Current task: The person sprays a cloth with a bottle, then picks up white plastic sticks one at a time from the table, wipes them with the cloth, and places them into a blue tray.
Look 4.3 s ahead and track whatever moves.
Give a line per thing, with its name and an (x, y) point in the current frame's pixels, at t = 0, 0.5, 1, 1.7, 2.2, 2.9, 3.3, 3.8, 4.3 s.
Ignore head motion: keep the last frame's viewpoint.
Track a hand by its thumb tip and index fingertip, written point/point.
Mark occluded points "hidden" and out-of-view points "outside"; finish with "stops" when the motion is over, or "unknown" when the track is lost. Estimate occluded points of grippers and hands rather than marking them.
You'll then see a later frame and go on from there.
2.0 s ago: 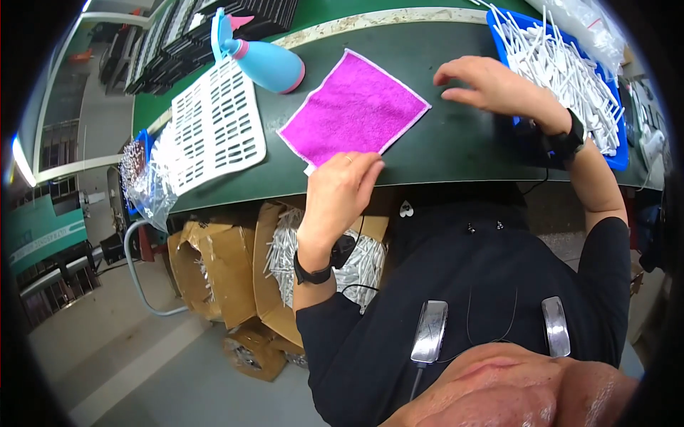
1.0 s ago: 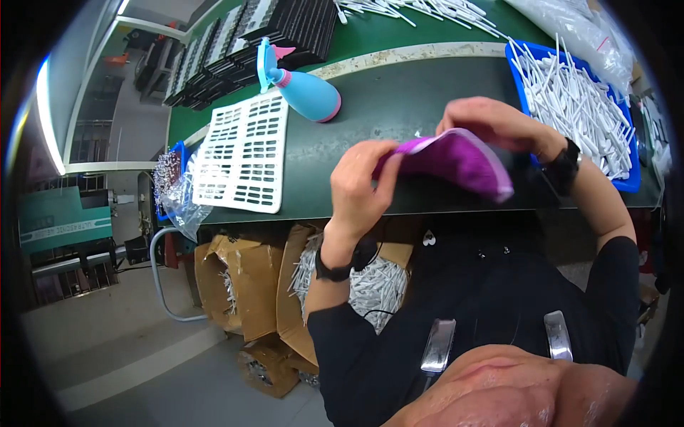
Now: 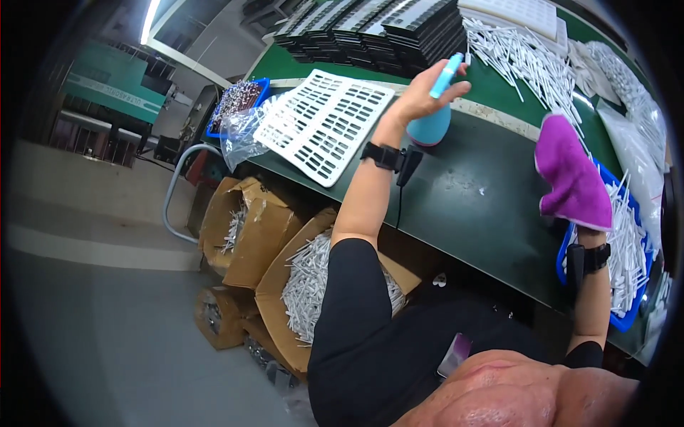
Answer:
purple cloth: (572, 174) (583, 179) (572, 178) (572, 177) (567, 179) (569, 186) (598, 198) (592, 205) (589, 211)
light blue spray bottle: (433, 115) (513, 191) (516, 192) (510, 193) (504, 194) (410, 108) (398, 105) stops
pile of white plastic sticks: (524, 62) (524, 62) (524, 62) (524, 62) (524, 62) (524, 62) (524, 62) (517, 66) (516, 76)
left hand: (467, 91)/(463, 72) (564, 178)/(547, 172) (563, 174)/(544, 171) (556, 167)/(540, 165) (550, 164)/(535, 163) (411, 74)/(404, 63) (393, 145)/(372, 135) (504, 29)/(483, 18) (484, 34)/(461, 27)
right hand: (554, 203)/(556, 157) (562, 163)/(566, 141) (554, 165)/(561, 140) (555, 165)/(558, 140) (548, 171)/(556, 141) (581, 168)/(570, 148) (598, 190)/(600, 164) (593, 201)/(598, 175) (584, 192)/(585, 167)

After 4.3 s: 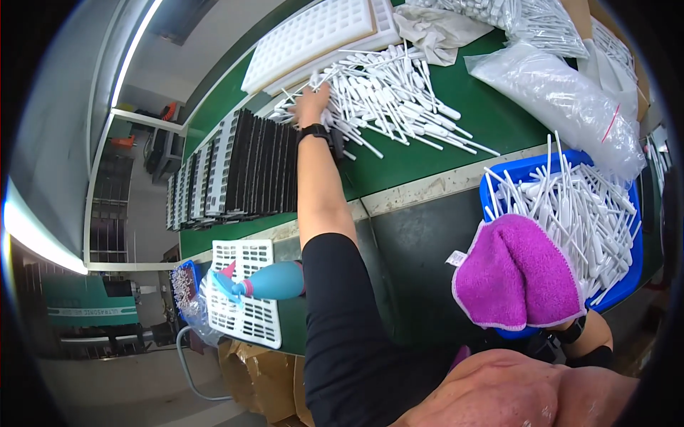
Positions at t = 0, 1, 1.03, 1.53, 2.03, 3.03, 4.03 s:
purple cloth: (516, 273) (513, 279) (513, 279) (511, 274) hidden hidden (508, 288)
pile of white plastic sticks: (385, 98) (386, 116) (387, 116) (395, 113) (394, 119) (399, 115) (388, 117)
left hand: (324, 86)/(304, 93) (307, 88)/(290, 97) (305, 91)/(289, 100) (343, 98)/(337, 99) (307, 96)/(304, 94) (362, 95)/(361, 93) (298, 110)/(297, 112)
right hand: (501, 255)/(494, 209) (520, 256)/(505, 221) (521, 255)/(506, 221) (512, 275)/(497, 241) unknown

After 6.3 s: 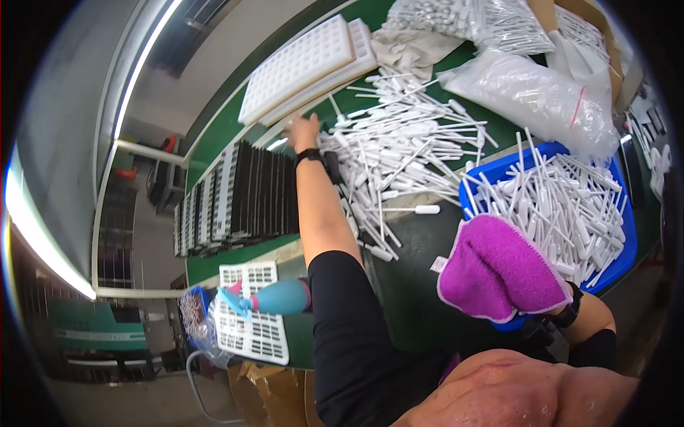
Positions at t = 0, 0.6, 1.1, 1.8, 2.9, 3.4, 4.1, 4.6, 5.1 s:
purple cloth: hidden (500, 250) (510, 233) (493, 227) (493, 240) (511, 226) (524, 197) (465, 241) (459, 254)
white plastic stick: hidden hidden hidden hidden (403, 211) (399, 208) (416, 225) (449, 244) (450, 259)
left hand: (308, 112)/(297, 111) (357, 130)/(363, 123) (387, 167)/(375, 137) (451, 214)/(451, 205) (401, 231)/(402, 207) (407, 227)/(411, 204) (416, 238)/(423, 212) (456, 254)/(460, 240) (451, 249)/(461, 248)

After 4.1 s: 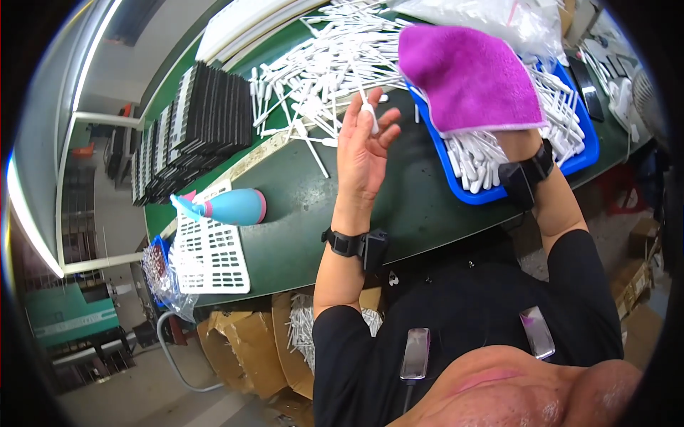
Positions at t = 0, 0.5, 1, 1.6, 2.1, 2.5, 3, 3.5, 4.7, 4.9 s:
purple cloth: (468, 80) (415, 111) (412, 132) (424, 113) (402, 147) (500, 80) (486, 83) (470, 95) (427, 127) (431, 117)
white plastic stick: (366, 105) (400, 117) (403, 129) (406, 145) (357, 123) (416, 86) hidden hidden hidden hidden
white plastic stick: (309, 143) (309, 143) (309, 143) (309, 143) (309, 143) (309, 143) (309, 143) (290, 138) (397, 111) (401, 100)
left hand: (366, 113)/(372, 95) (408, 125)/(411, 117) (403, 129)/(413, 130) (396, 136)/(398, 148) (312, 127)/(336, 122) (378, 67)/(397, 79) (379, 104)/(374, 106) (307, 137)/(300, 144) (376, 113)/(390, 100) (379, 105)/(394, 90)
right hand: (485, 83)/(468, 54) (423, 99)/(399, 101) (421, 90)/(406, 86) (417, 95)/(399, 103) (398, 120)/(389, 122) (502, 84)/(479, 44) (471, 91)/(465, 55) (460, 96)/(451, 63) (424, 99)/(406, 105) (426, 99)/(404, 100)

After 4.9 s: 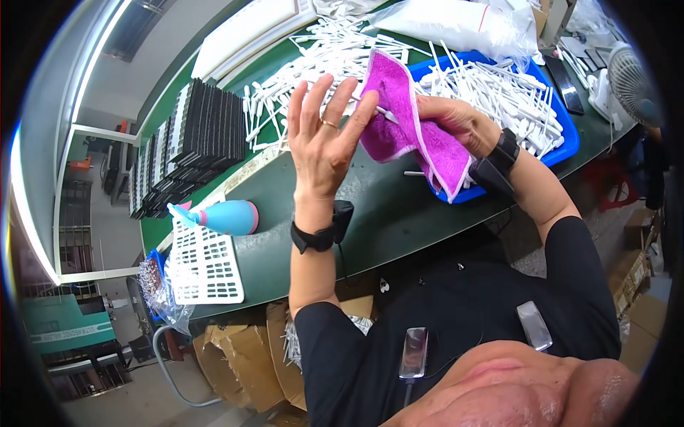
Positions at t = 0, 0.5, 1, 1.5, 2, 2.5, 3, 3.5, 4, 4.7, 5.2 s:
purple cloth: (406, 123) (404, 112) (401, 109) (396, 111) (393, 120) (392, 124) (389, 122) (448, 80) (484, 71) (483, 81) (595, 109)
white plastic stick: (376, 108) (363, 86) (372, 85) (372, 102) (353, 107) (356, 108) (356, 101) (438, 126) (435, 115) hidden hidden
left hand: (356, 114)/(369, 99) (356, 117)/(359, 101) (374, 129)/(376, 116) (391, 131)/(378, 119) (375, 133)/(367, 122) (379, 136)/(373, 124) (381, 136)/(372, 121) (430, 155)/(431, 162) (426, 137)/(410, 145) (446, 187)/(444, 182) (480, 90)/(483, 88)
right hand: (400, 106)/(381, 109) (399, 96)/(375, 89) (404, 95)/(385, 89) (401, 106)/(384, 101) (389, 114)/(374, 107) (385, 119)/(376, 104) (382, 113)/(372, 100) (450, 55)/(433, 62) (524, 36)/(519, 44) (576, 69)/(559, 69) (617, 127)/(603, 107)

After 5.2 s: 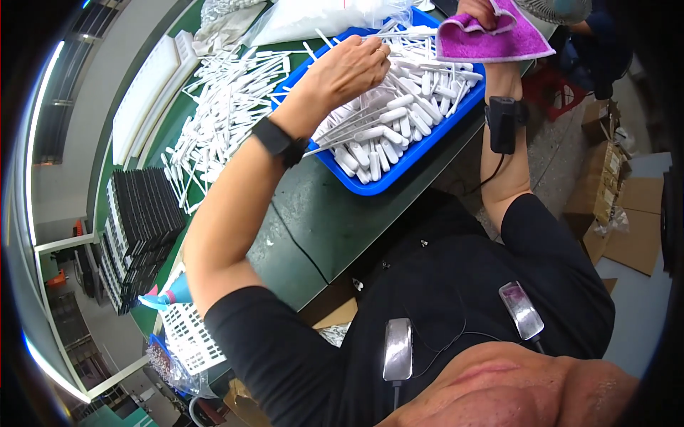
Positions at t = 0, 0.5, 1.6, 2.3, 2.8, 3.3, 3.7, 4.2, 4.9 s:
purple cloth: (494, 34) (509, 46) (499, 54) (333, 78) (318, 104) (319, 100) (325, 87) (323, 83) (277, 122)
white plastic stick: (236, 195) (236, 195) (236, 195) (234, 189) (274, 131) (227, 163) (232, 154) (233, 143) (271, 127)
left hand: (368, 66)/(371, 62) (348, 84)/(347, 58) (344, 116)/(344, 97) (238, 197)/(234, 192) (271, 141)/(269, 135) (228, 165)/(224, 159) (229, 157)/(232, 150) (228, 161)/(238, 152) (270, 149)/(286, 148)
right hand: (529, 45)/(505, 27) (546, 97)/(534, 79) (522, 52)/(505, 34) (309, 58)/(287, 75) (290, 80)/(269, 101) (304, 73)/(281, 81) (306, 87)/(295, 67) (317, 57)/(291, 66) (287, 97)/(268, 111)

